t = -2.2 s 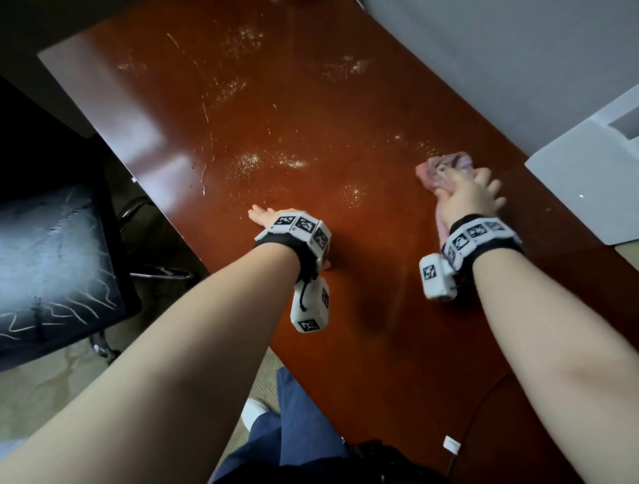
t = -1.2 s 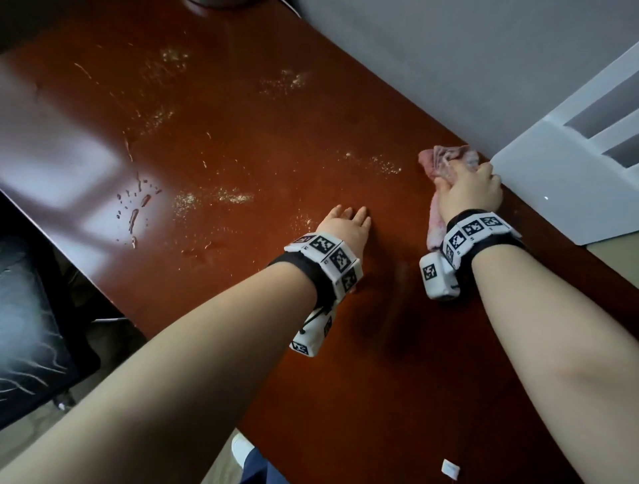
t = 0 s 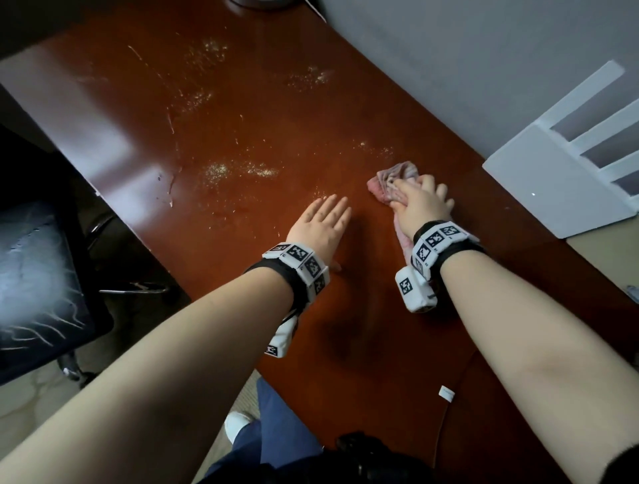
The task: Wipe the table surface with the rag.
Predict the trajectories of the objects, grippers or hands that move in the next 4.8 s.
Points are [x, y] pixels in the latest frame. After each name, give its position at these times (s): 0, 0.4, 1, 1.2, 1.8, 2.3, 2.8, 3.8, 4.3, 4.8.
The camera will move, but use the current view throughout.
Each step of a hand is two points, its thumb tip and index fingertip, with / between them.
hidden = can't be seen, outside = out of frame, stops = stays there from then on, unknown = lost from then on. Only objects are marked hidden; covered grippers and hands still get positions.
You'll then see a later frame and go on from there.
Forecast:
pink rag: [395, 186] [341, 243] [279, 315] [269, 294] [236, 203] [265, 269] [303, 273] [336, 242] [362, 177] [324, 175]
left hand: [342, 267]/[348, 203] [265, 310]/[233, 237] [221, 317]/[153, 250] [209, 304]/[147, 240] [166, 253]/[154, 239] [196, 273]/[161, 243] [262, 294]/[230, 226] [294, 268]/[251, 205] [293, 260]/[244, 205] [291, 260]/[244, 205]
right hand: [393, 200]/[394, 180] [340, 260]/[336, 235] [283, 336]/[263, 315] [275, 311]/[254, 297] [245, 220]/[227, 200] [279, 287]/[253, 272] [317, 295]/[294, 277] [345, 263]/[335, 239] [359, 193]/[365, 173] [324, 190]/[323, 171]

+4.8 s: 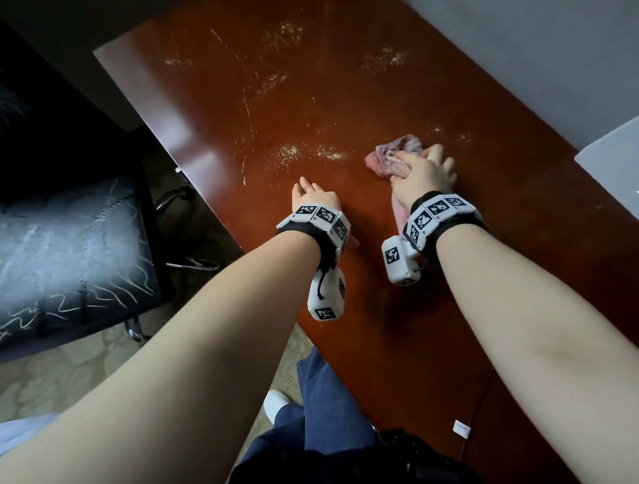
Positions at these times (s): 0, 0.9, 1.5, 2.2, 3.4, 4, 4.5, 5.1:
pink rag: [396, 161] [431, 167] [420, 237] [490, 130] [457, 132] [490, 83] [419, 135] [426, 91]
left hand: [359, 245]/[314, 187] [363, 246]/[316, 190] [373, 237]/[346, 170] [402, 201]/[384, 133] [386, 170]/[374, 153] [383, 161]/[368, 149] [382, 160]/[384, 134] [379, 164]/[384, 134]
right hand: [395, 176]/[395, 157] [433, 187]/[429, 164] [438, 254]/[404, 239] [489, 146]/[492, 128] [459, 151]/[457, 129] [488, 98]/[494, 77] [427, 152]/[411, 131] [430, 112]/[428, 91]

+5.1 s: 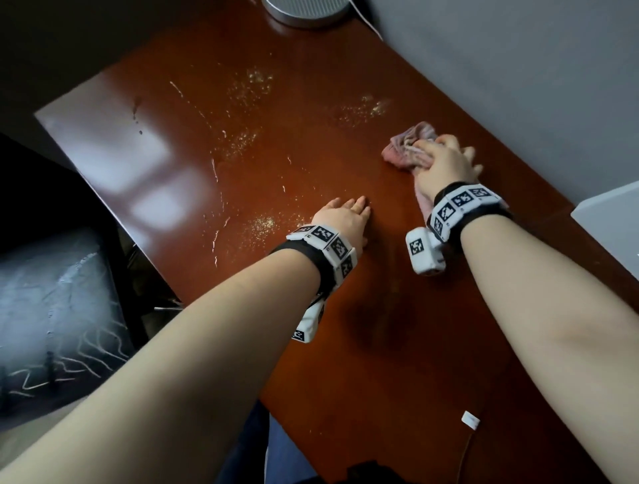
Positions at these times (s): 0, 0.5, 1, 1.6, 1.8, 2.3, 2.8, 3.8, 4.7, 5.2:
pink rag: [411, 149] [377, 198] [331, 276] [270, 332] [261, 318] [201, 241] [189, 242] [344, 234] [293, 250] [278, 177]
left hand: [365, 235]/[369, 198] [296, 233]/[282, 196] [179, 278]/[170, 248] [166, 274]/[156, 239] [166, 264]/[147, 230] [148, 258]/[145, 224] [155, 273]/[144, 222] [252, 274]/[178, 223] [247, 273]/[198, 230] [230, 265]/[202, 250]
right hand: [418, 172]/[414, 148] [385, 221]/[379, 193] [339, 304]/[333, 273] [264, 359]/[259, 334] [261, 341]/[244, 320] [203, 258]/[189, 243] [199, 255]/[178, 243] [346, 253]/[349, 230] [295, 267]/[295, 245] [277, 192]/[280, 171]

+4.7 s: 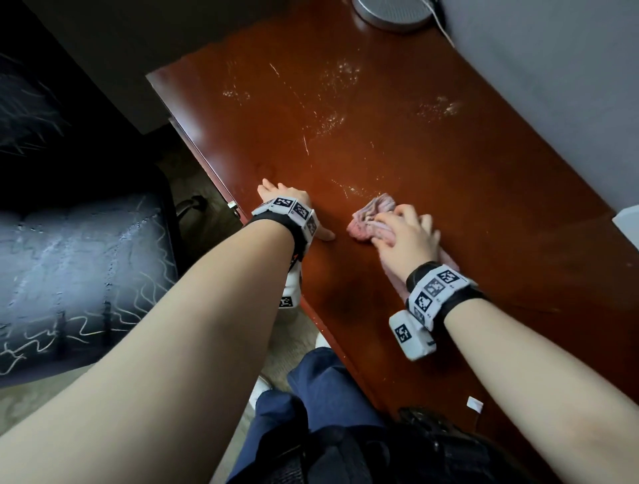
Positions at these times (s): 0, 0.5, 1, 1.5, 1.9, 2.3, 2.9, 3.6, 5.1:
pink rag: [375, 222] [364, 157] [369, 156] [362, 253] [342, 223] [329, 149] [377, 207] [389, 142] [516, 144]
left hand: [337, 236]/[287, 196] [319, 228]/[291, 213] [330, 238]/[285, 206] [312, 252]/[277, 183] [298, 248]/[273, 216] [294, 221]/[283, 209] [329, 235]/[309, 204] [373, 217]/[346, 185] [402, 183]/[396, 124]
right hand: [377, 236]/[377, 218] [363, 169]/[365, 152] [368, 172]/[371, 154] [360, 275]/[360, 251] [341, 241]/[341, 220] [328, 162]/[330, 147] [380, 227]/[374, 211] [389, 155]/[389, 139] [509, 151]/[522, 141]

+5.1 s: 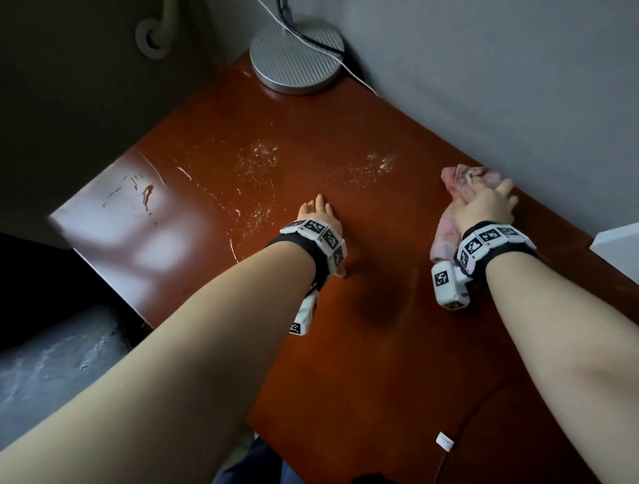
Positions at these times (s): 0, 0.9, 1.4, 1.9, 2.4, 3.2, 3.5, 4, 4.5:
pink rag: [463, 189] [419, 143] [379, 225] [373, 211] [398, 117] [347, 167] [340, 203] [311, 276] [255, 376]
left hand: [346, 273]/[327, 203] [345, 256]/[335, 213] [343, 263]/[324, 198] [336, 258]/[331, 196] [335, 252]/[331, 194] [332, 255]/[324, 203] [325, 269]/[323, 238] [285, 350]/[288, 311] [196, 385]/[193, 349]
right hand: [457, 200]/[470, 183] [417, 153]/[420, 137] [383, 247]/[376, 224] [380, 230]/[372, 207] [399, 130]/[400, 113] [358, 187]/[339, 166] [355, 223]/[333, 204] [325, 297]/[301, 274] [274, 396]/[243, 375]

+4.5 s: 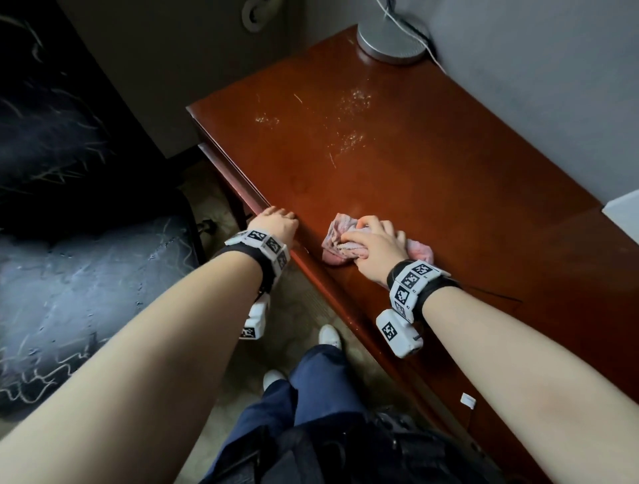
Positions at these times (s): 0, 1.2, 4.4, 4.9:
pink rag: [349, 239] [273, 158] [408, 100] [335, 141]
left hand: [301, 239]/[296, 218] [227, 166]/[227, 143] unknown
right hand: [363, 256]/[338, 239] [289, 166]/[258, 160] [407, 112]/[408, 100] [340, 156]/[327, 141]

